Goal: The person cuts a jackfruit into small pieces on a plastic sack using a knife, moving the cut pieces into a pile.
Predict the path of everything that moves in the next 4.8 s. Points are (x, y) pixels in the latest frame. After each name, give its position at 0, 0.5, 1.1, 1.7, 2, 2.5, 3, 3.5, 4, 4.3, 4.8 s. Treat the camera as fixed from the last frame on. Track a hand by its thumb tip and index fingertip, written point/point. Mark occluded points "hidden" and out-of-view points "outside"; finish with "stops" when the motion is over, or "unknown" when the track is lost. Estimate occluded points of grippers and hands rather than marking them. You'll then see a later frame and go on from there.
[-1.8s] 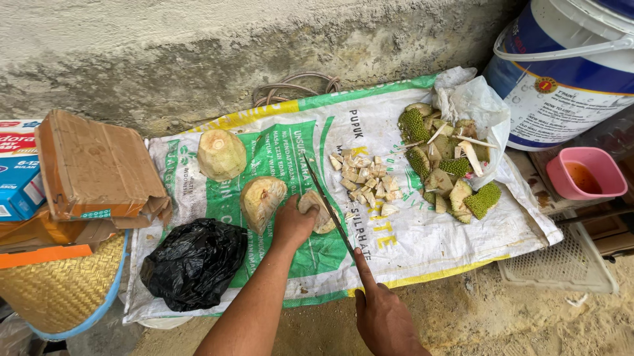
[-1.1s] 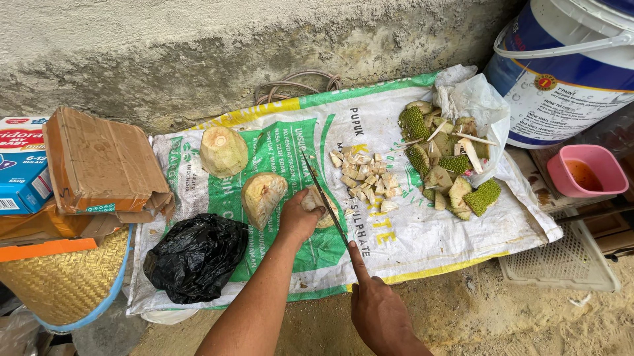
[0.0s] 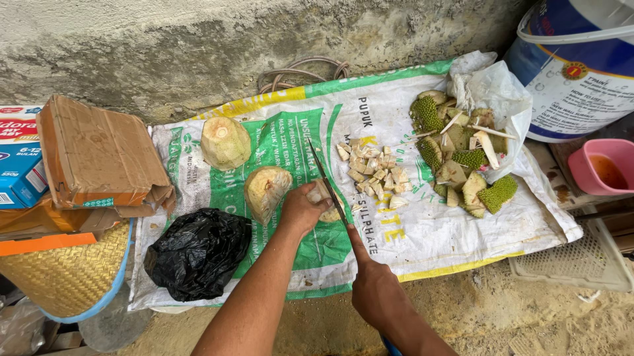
long dark knife: (336, 202) (337, 208) (341, 214) (338, 223) (345, 222) (337, 220) (344, 210) (338, 213) (333, 211) stops
peeled jackfruit chunk: (326, 201) (325, 209) (325, 209) (325, 209) (325, 209) (325, 209) (310, 207) (321, 201) stops
left hand: (331, 204)/(312, 184) (350, 141)/(345, 142) (354, 147)/(345, 149) (353, 155)/(343, 151) (352, 154)/(344, 151) (329, 155)/(324, 150) (322, 226)/(296, 198) (326, 220)/(313, 192) stops
right hand: (365, 283)/(361, 227) (373, 289)/(361, 234) (377, 284)/(360, 238) (376, 288)/(361, 247) (381, 292)/(363, 257) (365, 280)/(357, 238) (368, 283)/(367, 230) (368, 288)/(364, 237) (361, 287)/(359, 234) stops

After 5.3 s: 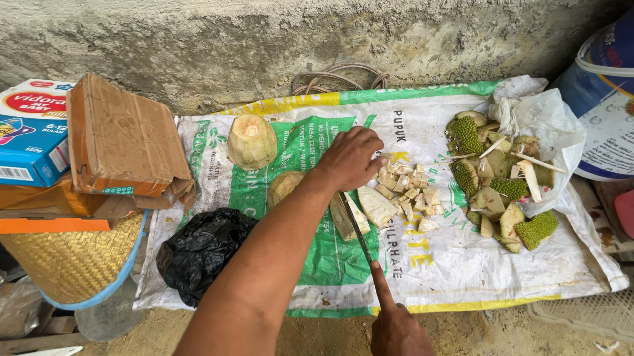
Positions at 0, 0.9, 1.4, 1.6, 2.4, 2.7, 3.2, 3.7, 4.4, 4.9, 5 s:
long dark knife: (360, 235) (359, 236) (360, 233) (362, 235) (361, 239) (356, 241) (357, 232) (361, 239) (367, 228) (382, 226) (380, 229)
peeled jackfruit chunk: (347, 217) (347, 217) (347, 217) (347, 217) (347, 217) (347, 217) (347, 217) (347, 217) (347, 217) (343, 231) (341, 227)
left hand: (383, 158)/(379, 146) (378, 167)/(368, 158) (376, 164)/(366, 162) (375, 163)/(364, 164) (367, 165)/(362, 158) (361, 166)/(354, 161) (357, 159)/(351, 160) (358, 160)/(351, 161) (349, 191)/(342, 178) (354, 252)/(334, 201) (353, 247)/(332, 197)
right hand: (382, 322)/(382, 266) (385, 320)/(381, 270) (386, 316)/(381, 264) (393, 315)/(379, 268) (398, 317)/(378, 266) (398, 314)/(375, 276) (394, 308)/(378, 255) (400, 307)/(381, 265) (387, 297)/(387, 241) (400, 305)/(405, 245) (397, 306)/(403, 247)

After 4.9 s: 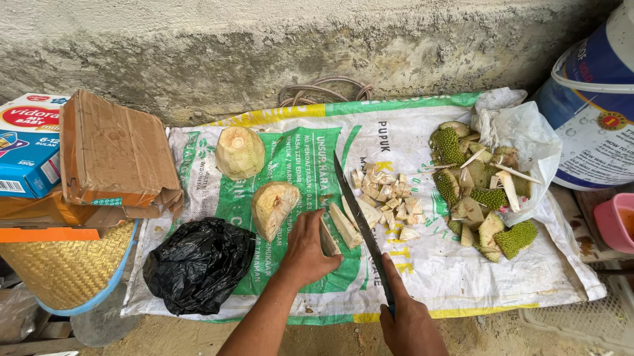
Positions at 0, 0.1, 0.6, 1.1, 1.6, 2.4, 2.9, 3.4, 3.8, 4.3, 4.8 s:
long dark knife: (367, 233) (364, 236) (355, 245) (352, 252) (339, 257) (335, 248) (341, 264) (329, 233) (331, 242) (359, 293) (367, 264)
left hand: (340, 259)/(320, 209) (339, 254)/(318, 205) (322, 264)/(315, 219) (322, 265)/(311, 227) (326, 260)/(319, 227) (327, 257)/(319, 223) (329, 261)/(314, 216) (330, 264)/(316, 220) (330, 267)/(313, 219) (329, 258)/(308, 215) (329, 265)/(314, 212)
right hand: (384, 312)/(390, 252) (381, 313)/(387, 254) (375, 320)/(378, 267) (377, 325)/(377, 279) (365, 336)/(361, 282) (362, 334)/(359, 279) outside/(363, 300) (350, 315)/(347, 266) (350, 324)/(350, 274) outside/(384, 339) outside/(394, 294)

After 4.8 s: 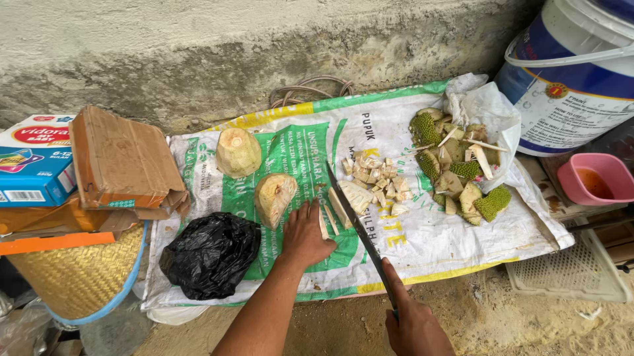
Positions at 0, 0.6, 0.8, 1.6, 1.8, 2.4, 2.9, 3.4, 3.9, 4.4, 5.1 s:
long dark knife: (365, 238) (412, 216) (434, 212) (396, 241) (386, 252) (427, 244) (400, 243) (406, 235) (470, 220) (370, 257) (369, 237)
peeled jackfruit chunk: (322, 223) (325, 233) (327, 237) (327, 237) (320, 233) (321, 219) (321, 219) (321, 219) (321, 219) (327, 234) (338, 216)
broad pale jackfruit wedge: (357, 196) (357, 196) (357, 196) (357, 196) (357, 196) (350, 184) (326, 146) stops
narrow pale jackfruit wedge: (339, 209) (339, 209) (339, 209) (339, 209) (339, 209) (329, 191) (296, 152) (301, 168) stops
thin jackfruit core strip: (331, 220) (324, 200) (322, 194) (458, 145) stops
left hand: (331, 246)/(312, 201) (324, 227)/(327, 212) (325, 199)/(322, 195) (319, 204)/(320, 198) (313, 257)/(315, 213) (349, 215)/(358, 209) (319, 171)/(323, 168) (333, 206)/(335, 202) (403, 180)/(405, 159) (304, 234)/(316, 213) (336, 232)/(330, 212)
right hand: (389, 316)/(390, 261) (424, 295)/(437, 242) (438, 291)/(459, 240) (422, 322)/(429, 275) (425, 336)/(428, 294) (439, 320)/(457, 279) (421, 319)/(431, 275) (422, 310)/(436, 265) (467, 299)/(497, 259) (412, 319)/(403, 276) (390, 304)/(395, 261)

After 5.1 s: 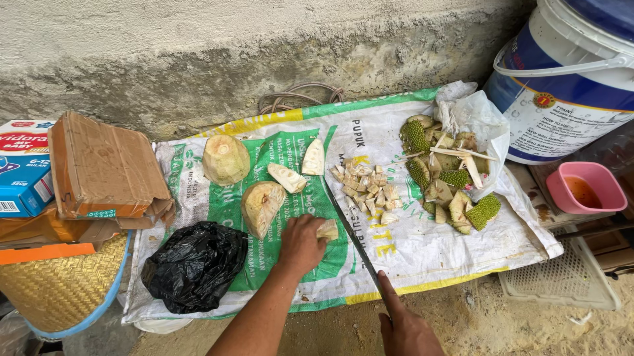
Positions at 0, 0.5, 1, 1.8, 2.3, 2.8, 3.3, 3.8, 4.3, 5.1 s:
peeled jackfruit chunk: (326, 230) (345, 223) (343, 220) (338, 216) stops
left hand: (327, 242)/(320, 221) (340, 233)/(341, 221) (339, 230)/(340, 220) (338, 231)/(340, 221) (338, 230)/(339, 217) (332, 232)/(333, 219) (338, 222)/(339, 217) (337, 222)/(338, 219) (340, 218)/(343, 215) (337, 226)/(337, 218)
right hand: (381, 316)/(386, 272) (381, 315)/(382, 273) (382, 320)/(383, 275) (389, 320)/(378, 271) (399, 334)/(383, 281) (408, 321)/(401, 273) (398, 340)/(394, 287) (390, 352)/(389, 287) (385, 324)/(376, 275) (408, 330)/(396, 282)

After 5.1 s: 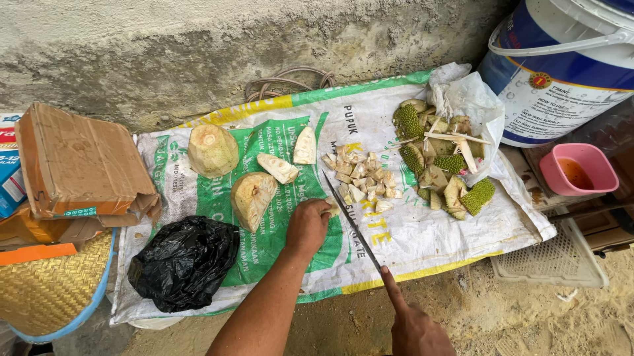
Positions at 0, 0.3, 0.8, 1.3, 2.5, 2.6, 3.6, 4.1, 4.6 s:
long dark knife: (363, 240) (366, 243) (356, 245) (352, 240) (366, 237) (362, 237) (355, 252) (350, 245) (354, 249)
right hand: (402, 318)/(390, 270) (401, 320)/(392, 271) (392, 332)/(382, 277) (387, 332)/(379, 271) (401, 314)/(391, 265) (398, 318)/(389, 267) (381, 344)/(381, 286) (387, 335)/(378, 275) (396, 337)/(382, 287)

